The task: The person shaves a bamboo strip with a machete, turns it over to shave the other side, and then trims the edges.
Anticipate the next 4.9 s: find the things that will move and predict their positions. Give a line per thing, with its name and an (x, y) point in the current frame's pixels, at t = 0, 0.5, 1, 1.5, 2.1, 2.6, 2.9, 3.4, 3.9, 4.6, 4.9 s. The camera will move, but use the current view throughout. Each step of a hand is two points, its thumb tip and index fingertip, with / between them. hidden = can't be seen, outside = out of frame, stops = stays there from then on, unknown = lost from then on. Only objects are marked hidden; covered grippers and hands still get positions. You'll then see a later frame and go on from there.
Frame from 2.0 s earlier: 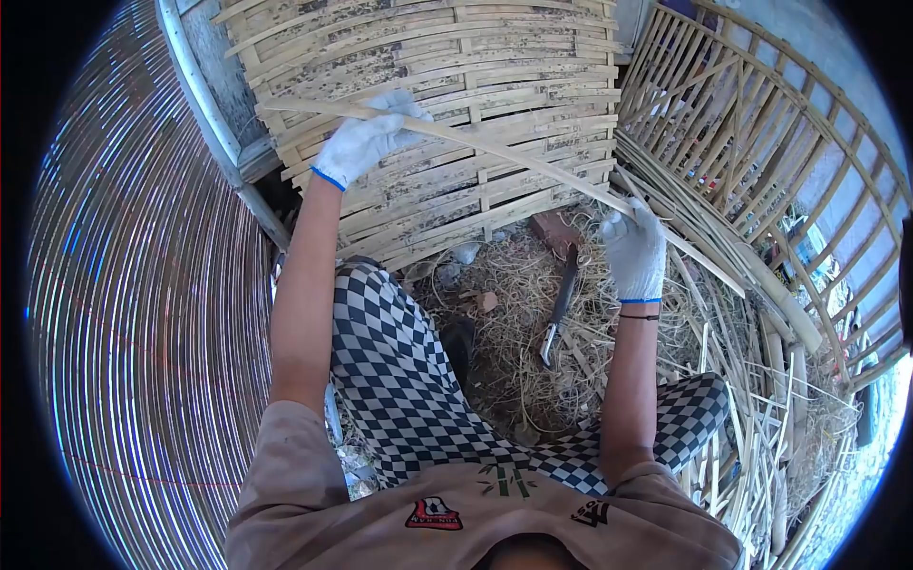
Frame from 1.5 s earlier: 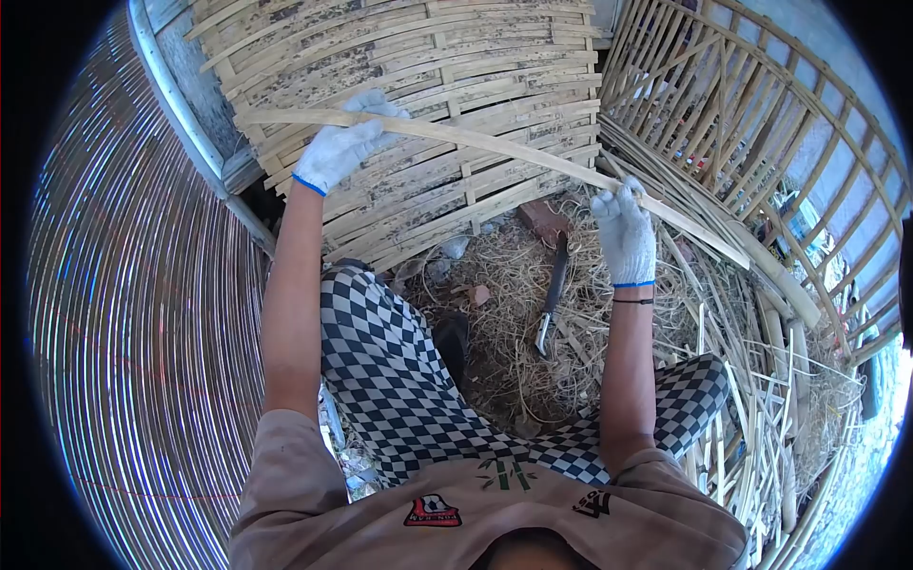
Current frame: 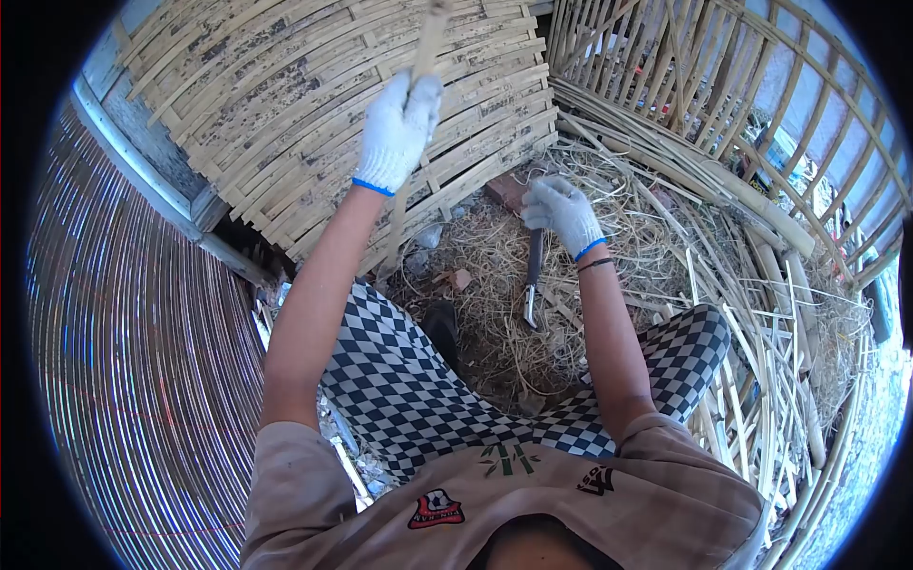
long bamboo strip: (422, 71) (444, 111) (456, 87) (445, 83) (440, 73) (397, 76) (395, 77) (433, 72) (459, 84) (478, 77) (476, 84)
machete: (535, 268) (535, 268) (521, 239) (526, 241) (523, 194) (496, 95) (463, 77) (427, 41) (446, 22) (510, 41) (526, 60)
left hand: (436, 79)/(439, 97) (439, 48)/(444, 66) (438, 45)/(449, 53) (436, 37)/(449, 42) (432, 28)/(452, 27) (351, 22)/(379, 21) (337, 20)/(389, 27) outside/(421, 25) (421, 1)/(436, 44) outside/(451, 36) outside/(447, 40)
right hand: (539, 185)/(534, 186) (517, 261)/(522, 266) (514, 286)/(531, 282) (521, 303)/(539, 292) (519, 238)/(522, 249) (524, 174)/(527, 183) (517, 169)/(518, 172) (498, 120)/(507, 117) (492, 116)/(504, 108) (488, 124)/(503, 121) (493, 132)/(505, 132)

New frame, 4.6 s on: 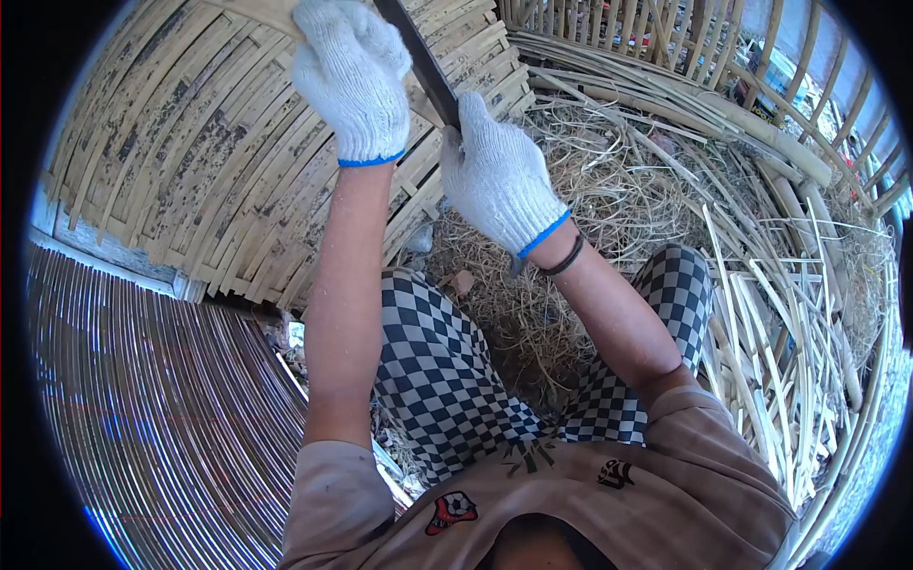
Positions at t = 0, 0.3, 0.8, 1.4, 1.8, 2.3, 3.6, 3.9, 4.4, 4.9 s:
long bamboo strip: (414, 94) (416, 103) (428, 101) (398, 104) (393, 107) (372, 116) (355, 124) (347, 131) (342, 136) (341, 137)
machete: (435, 83) (443, 92) (445, 89) (428, 101) (429, 104) (458, 134) (428, 135) (483, 156) (490, 160) (492, 164)
left hand: outside/(356, 46) (304, 8)/(353, 54) outside/(364, 54) (267, 21)/(314, 77) (249, 32)/(309, 85) (220, 59)/(288, 100) (203, 85)/(270, 116) (204, 91)/(265, 128) (201, 101)/(262, 133) (200, 102)/(260, 135)
right hand: (450, 137)/(468, 126) (459, 140)/(474, 135) (459, 151)/(472, 137) (450, 170)/(462, 156) (454, 182)/(464, 162) (475, 193)/(481, 178) (459, 197)/(466, 186) (491, 205)/(497, 191) (502, 206)/(506, 195) (505, 207)/(507, 199)

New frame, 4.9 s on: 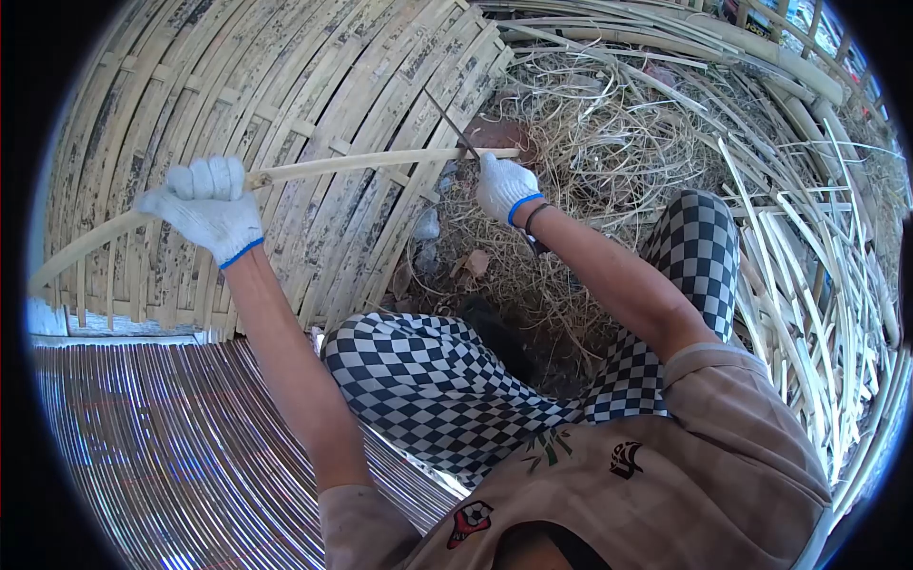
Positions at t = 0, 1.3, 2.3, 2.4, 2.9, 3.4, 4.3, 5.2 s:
long bamboo strip: (265, 177) (263, 183) (242, 192) (236, 195) (219, 222) (218, 253) (247, 233) (252, 247)
machete: (462, 137) (511, 152) (462, 139) (431, 123) (445, 160) (429, 186) (455, 166) (457, 165)
left hand: (128, 207)/(189, 208) (129, 212)/(187, 216) (130, 266)/(185, 218) (128, 260)/(183, 208) (117, 240)/(180, 199) (120, 272)/(183, 235) (131, 265)/(186, 234) (119, 257)/(180, 259)
right hand: (486, 180)/(488, 170) (530, 191)/(533, 180) (489, 174)/(497, 165) (467, 161)/(474, 152) (486, 214)/(492, 193) (465, 231)/(468, 218) (482, 210)/(488, 207) (482, 209)/(487, 201)

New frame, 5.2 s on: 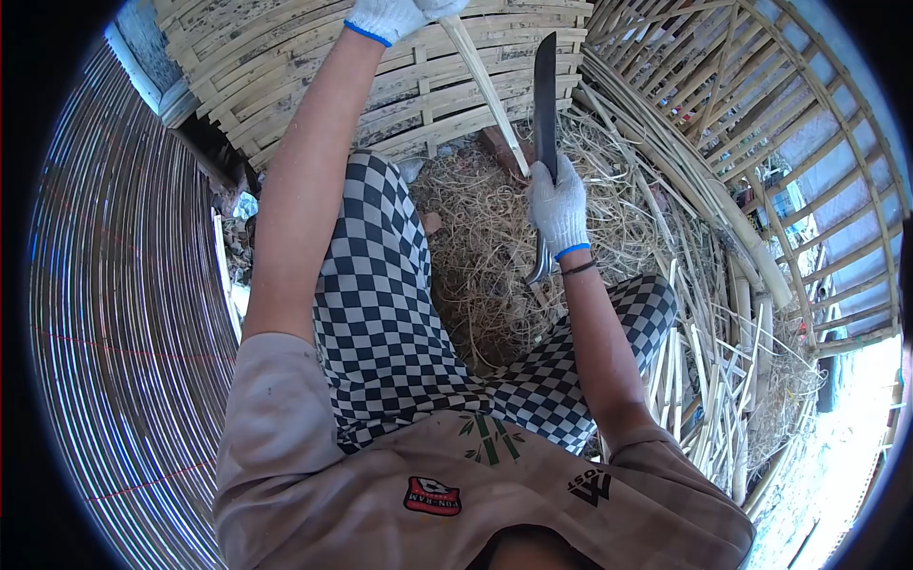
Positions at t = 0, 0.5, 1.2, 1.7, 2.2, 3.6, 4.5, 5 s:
long bamboo strip: (456, 31) (449, 17) (470, 11) (460, 10) (464, 13) (473, 17) (519, 23) (484, 18)
machete: (545, 131) (542, 138) (513, 120) (510, 106) (498, 83) (508, 99) (530, 197) (500, 80)
right hand: (537, 168)/(537, 168) (536, 174)/(537, 172) (502, 151)/(514, 153) (502, 143)/(513, 143) (488, 134)/(501, 133) (502, 143)/(509, 146) (509, 225)/(517, 229) (494, 130)/(505, 133)

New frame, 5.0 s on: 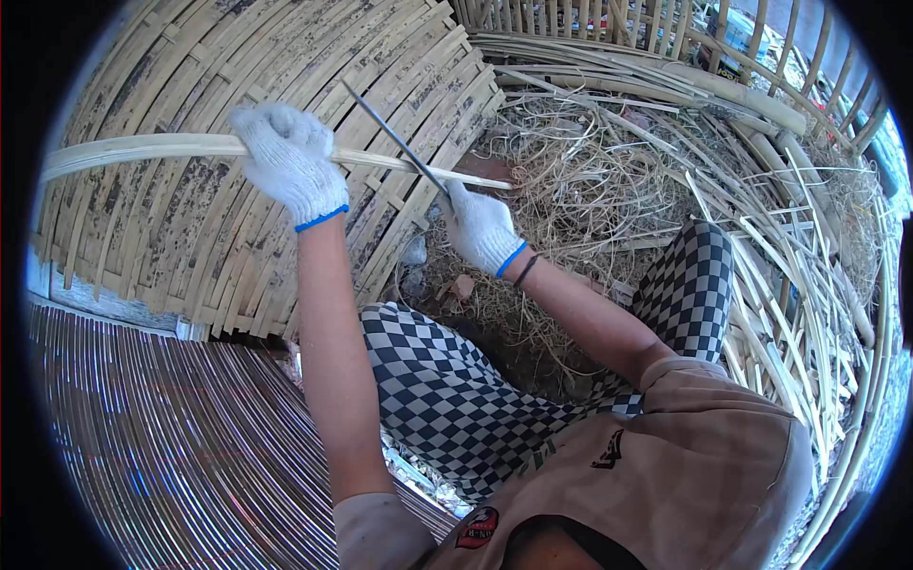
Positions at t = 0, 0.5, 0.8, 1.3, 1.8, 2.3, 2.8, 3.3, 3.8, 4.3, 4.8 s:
machete: (414, 158) (439, 169) (435, 172) (452, 173) (468, 177) (500, 188) (462, 182) (471, 171) (471, 173) (470, 175) (480, 180)
left hand: (236, 106)/(280, 138) (233, 142)/(246, 132) (252, 128)/(263, 130) (243, 120)/(269, 141) (243, 110)/(273, 134) (253, 100)/(276, 134) (249, 90)/(268, 114) (242, 102)/(262, 135) (238, 112)/(261, 138) (244, 101)/(270, 142) (250, 104)/(264, 140)
right hand: (444, 206)/(455, 199) (459, 218)/(466, 212) (462, 220)/(467, 213) (473, 212)/(482, 211) (487, 211)/(495, 211) (507, 228)/(510, 230) (476, 207)/(485, 209) (482, 206)/(489, 209) (484, 208)/(491, 212) stops

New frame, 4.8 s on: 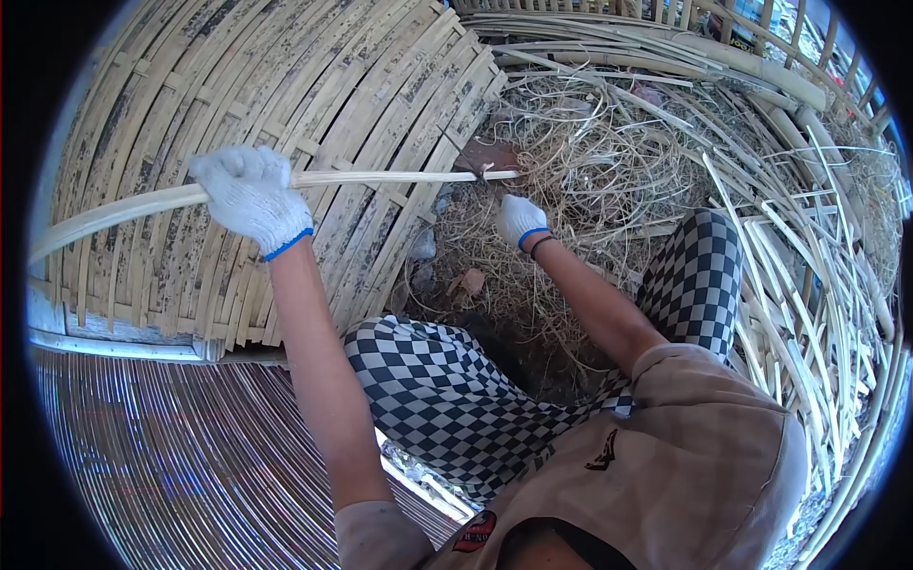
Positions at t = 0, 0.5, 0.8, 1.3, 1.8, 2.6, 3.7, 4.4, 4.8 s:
long bamboo strip: (300, 180) (294, 179) (291, 177) (289, 183) (290, 178) (294, 174) (307, 158) (301, 168) (314, 181)
machete: (481, 174) (490, 181) (431, 175) (426, 177) (451, 171) (533, 211) (506, 203) (537, 211) (471, 177)
left hand: (209, 148)/(229, 183) (195, 155)/(227, 181) (196, 151)/(223, 178) (196, 162)/(225, 190) (197, 155)/(223, 184) (204, 146)/(228, 179) (256, 118)/(263, 136) (233, 147)/(253, 129) (223, 150)/(255, 166)
right hand: (491, 202)/(501, 209) (503, 219)/(510, 224) (464, 211)/(474, 210) (466, 211)/(472, 209) (480, 207)/(487, 211) (535, 243)/(537, 244) (514, 257)/(530, 246) (541, 262)/(553, 269) (510, 254)/(514, 247)

